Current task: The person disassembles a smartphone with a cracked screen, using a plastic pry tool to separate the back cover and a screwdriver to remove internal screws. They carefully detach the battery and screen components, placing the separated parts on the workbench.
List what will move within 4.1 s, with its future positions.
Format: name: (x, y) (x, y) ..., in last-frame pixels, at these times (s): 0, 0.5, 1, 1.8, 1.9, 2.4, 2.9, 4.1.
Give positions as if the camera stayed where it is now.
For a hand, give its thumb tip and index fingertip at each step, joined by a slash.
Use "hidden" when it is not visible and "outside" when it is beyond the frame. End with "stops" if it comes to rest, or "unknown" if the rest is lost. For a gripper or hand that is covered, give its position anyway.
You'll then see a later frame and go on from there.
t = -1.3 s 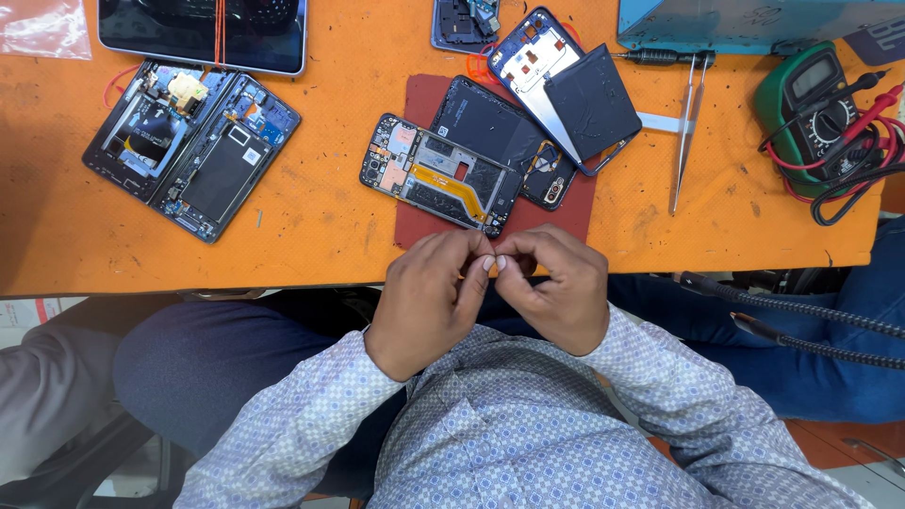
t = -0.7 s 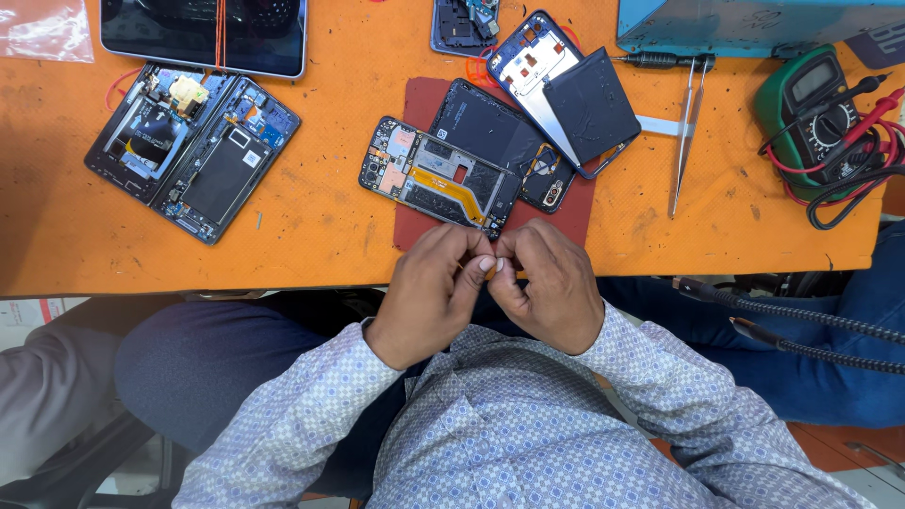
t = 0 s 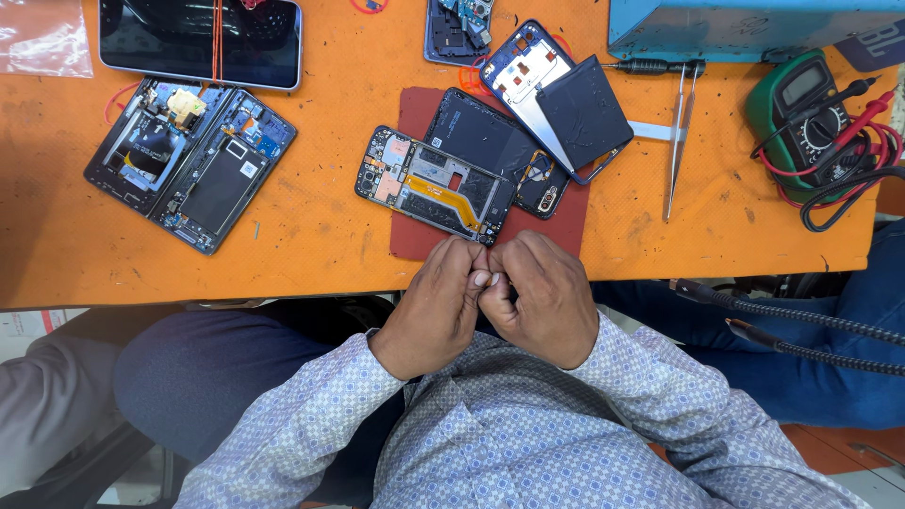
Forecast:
phone mid-frame with orange flex cable: (434, 185) (434, 185) (434, 185) (434, 185) (434, 185) (435, 187) (489, 174) (438, 266)
metal tweezers: (680, 140) (680, 140) (680, 140) (680, 140) (680, 140) (680, 140) (680, 140) (674, 122)
left hand: (486, 271)/(481, 267) (480, 267)/(476, 261) (474, 255)/(474, 264) (413, 223)/(431, 238) (410, 222)/(425, 233) (417, 224)/(404, 210) (379, 213)/(390, 201) (353, 208)/(480, 214)
right hand: (496, 276)/(502, 270) (508, 269)/(513, 263) (500, 261)/(518, 264) (514, 140)/(511, 132) (514, 136)/(512, 123) (476, 250)/(482, 168) (565, 226)/(503, 202) (661, 163)/(678, 134)

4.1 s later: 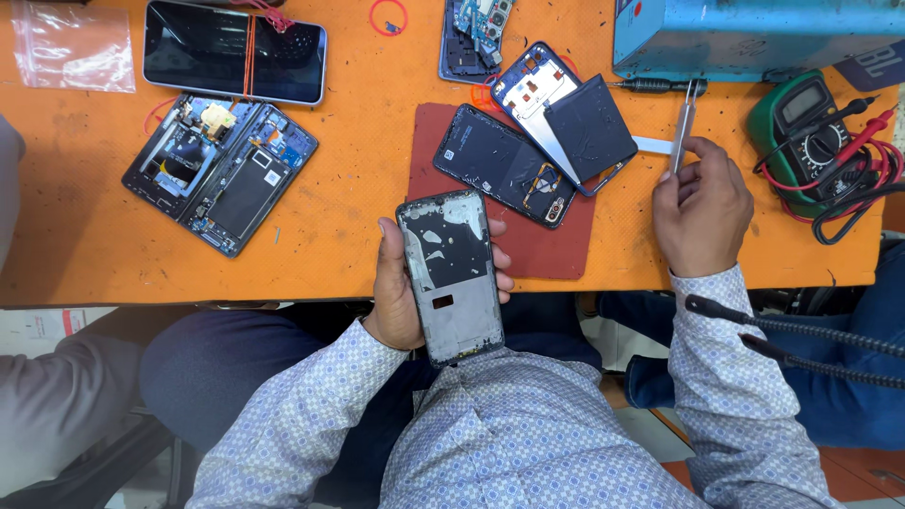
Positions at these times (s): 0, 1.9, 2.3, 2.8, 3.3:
phone mid-frame with orange flex cable: (451, 276) (510, 192) (506, 196) (506, 196) (501, 202)
yellow and blue rotary glue remover tool: hidden hidden (288, 291) (597, 254) (583, 243)
left hand: (372, 221)/(492, 227) (115, 4)/outside (402, 320)/(298, 301) (467, 286)/(455, 250) (499, 227)/(488, 227)
right hand: (671, 177)/(688, 150) (519, 253)/(540, 219) (516, 298)/(494, 273) (571, 244)/(575, 223) (544, 240)/(562, 202)

